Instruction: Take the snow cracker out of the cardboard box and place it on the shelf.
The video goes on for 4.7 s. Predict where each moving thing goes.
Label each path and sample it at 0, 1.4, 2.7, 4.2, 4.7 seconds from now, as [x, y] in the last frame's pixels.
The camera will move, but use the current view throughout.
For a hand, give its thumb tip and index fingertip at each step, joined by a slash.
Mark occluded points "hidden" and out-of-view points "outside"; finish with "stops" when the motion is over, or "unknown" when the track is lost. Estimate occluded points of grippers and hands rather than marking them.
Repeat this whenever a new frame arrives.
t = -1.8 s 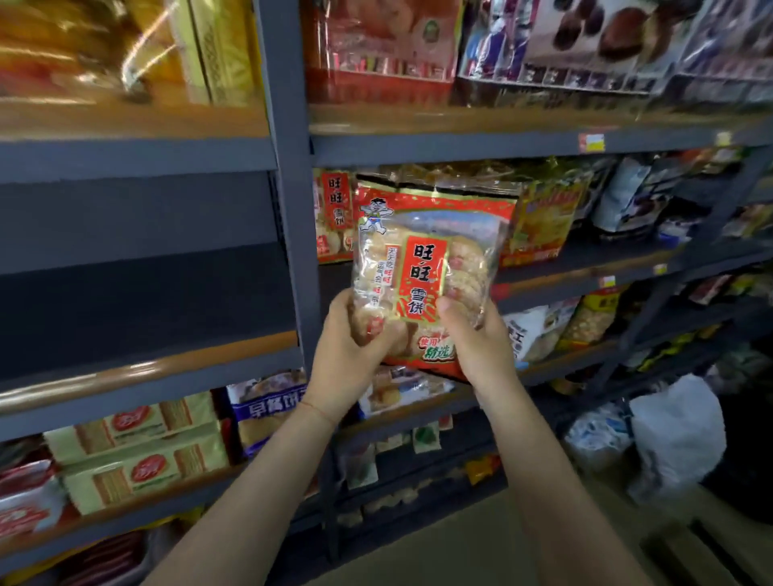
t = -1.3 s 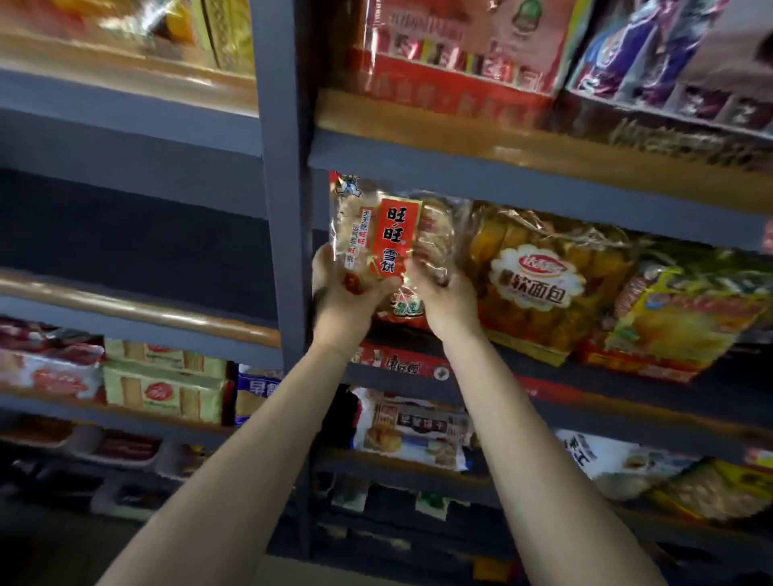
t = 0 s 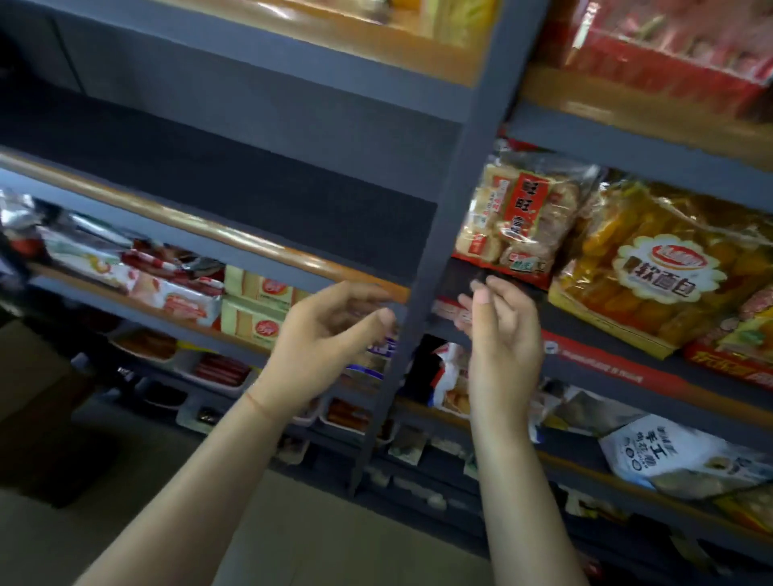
red snow cracker bag: hidden outside outside outside [238, 173]
left hand: [390, 314]/[390, 302] outside outside outside/[24, 245] [219, 202]/[234, 214]
right hand: [479, 292]/[485, 280] outside outside outside/[75, 328] [255, 234]/[323, 231]

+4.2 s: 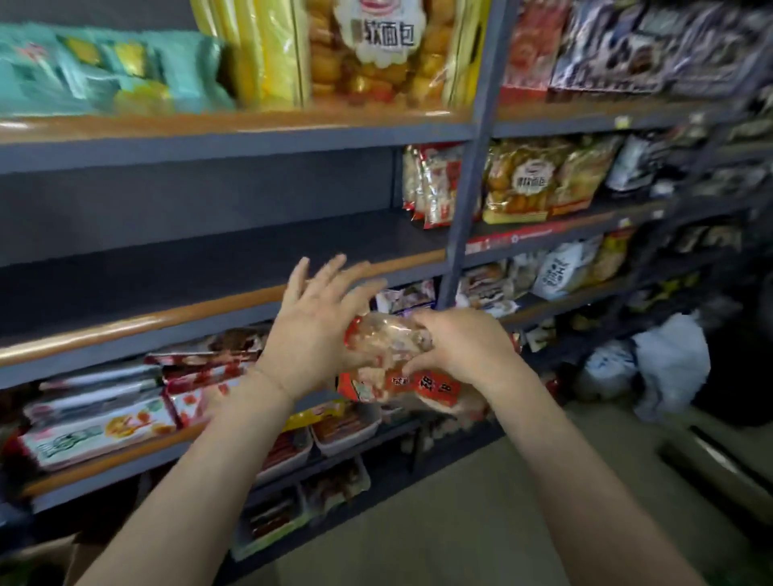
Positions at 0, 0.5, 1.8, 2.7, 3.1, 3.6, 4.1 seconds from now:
red snow cracker bag: [405, 362] [392, 208] [374, 173] [361, 205] stops
left hand: [376, 364]/[372, 282] [365, 238]/[358, 248] [363, 193]/[352, 190] [242, 429]/[251, 435] outside outside outside
right hand: [398, 367]/[410, 316] [418, 236]/[439, 220] [384, 188]/[402, 187] [287, 398]/[288, 404] outside outside outside

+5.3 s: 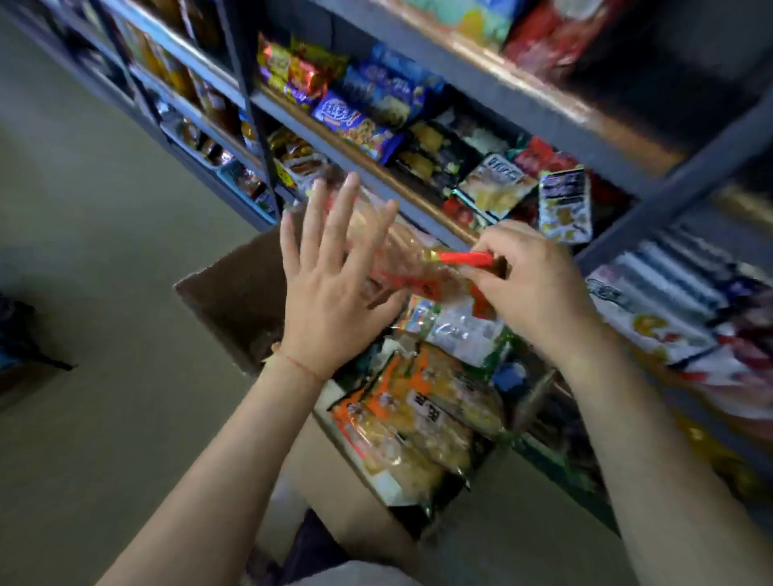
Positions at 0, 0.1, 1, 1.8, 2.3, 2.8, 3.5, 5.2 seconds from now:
red snow cracker bag: [411, 260] [529, 325] outside outside outside outside hidden hidden
left hand: [404, 284]/[387, 208] [495, 325]/[488, 238] outside outside outside outside outside [227, 326]/[206, 310]
right hand: [461, 266]/[478, 270] [550, 296]/[571, 294] unknown

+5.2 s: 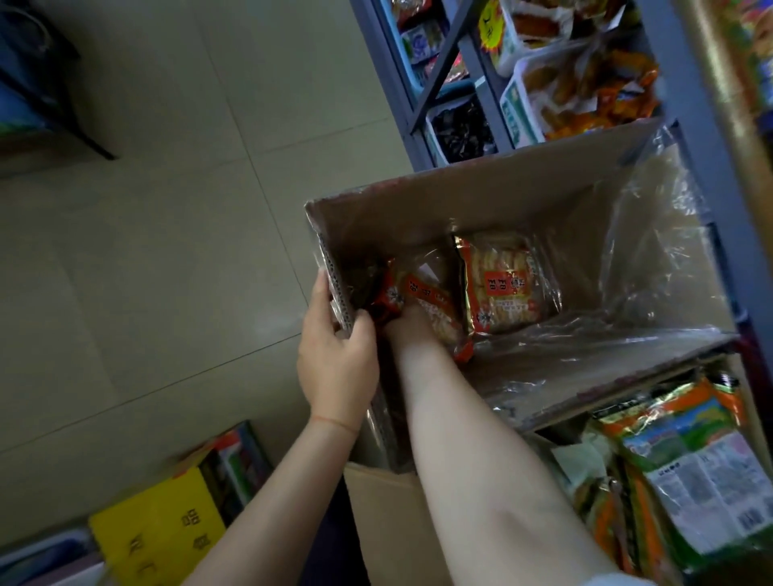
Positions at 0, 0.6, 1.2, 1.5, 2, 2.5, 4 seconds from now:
left hand: [359, 313]/[332, 261] [653, 404]/[568, 334] unknown
right hand: [374, 325]/[377, 309] outside/[655, 419] unknown

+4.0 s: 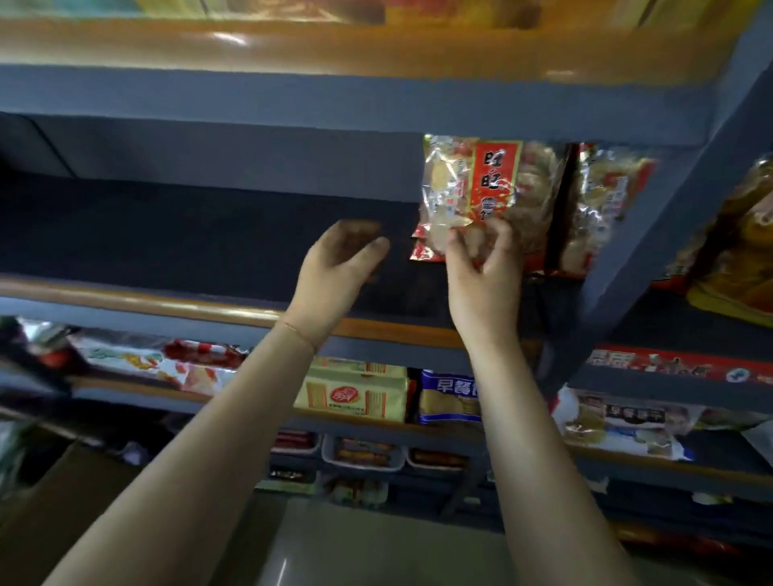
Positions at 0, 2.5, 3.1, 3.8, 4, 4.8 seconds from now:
red snow cracker bag: [489, 199] hidden hidden [394, 210] stops
red snow cracker bag: hidden outside outside outside outside [6, 415]
left hand: [380, 243]/[380, 232] outside outside outside outside [55, 434]/[126, 378]
right hand: [453, 231]/[479, 214] outside outside outside outside [138, 406]/[218, 393]

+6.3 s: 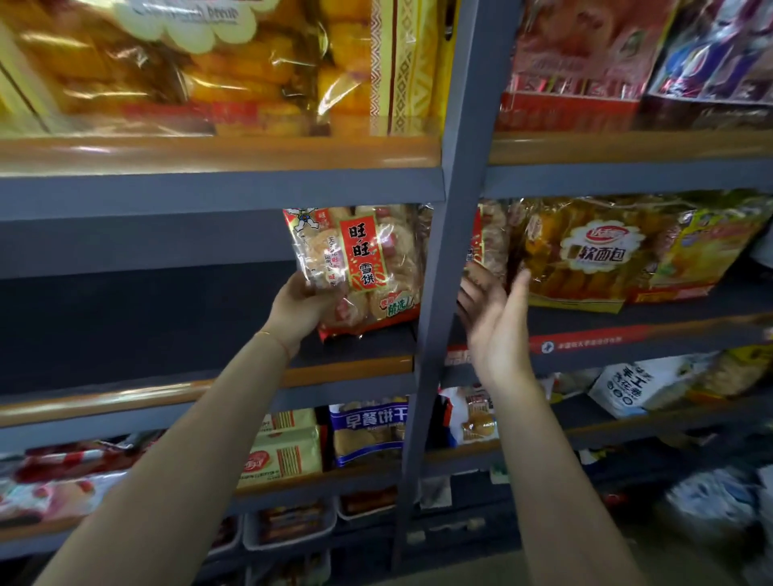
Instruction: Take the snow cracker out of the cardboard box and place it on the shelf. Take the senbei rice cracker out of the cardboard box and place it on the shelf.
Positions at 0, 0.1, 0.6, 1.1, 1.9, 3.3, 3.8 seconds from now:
red snow cracker bag: [360, 266] [360, 269] [345, 265] [368, 258] [390, 250] stops
left hand: [348, 287]/[336, 273] [344, 293]/[331, 278] [325, 291]/[307, 277] [334, 274]/[327, 259] [26, 480]/[29, 488] outside outside
right hand: [523, 271]/[465, 263] [524, 269]/[463, 261] [361, 293]/[367, 269] [361, 279]/[375, 256] [109, 452]/[85, 467] outside outside

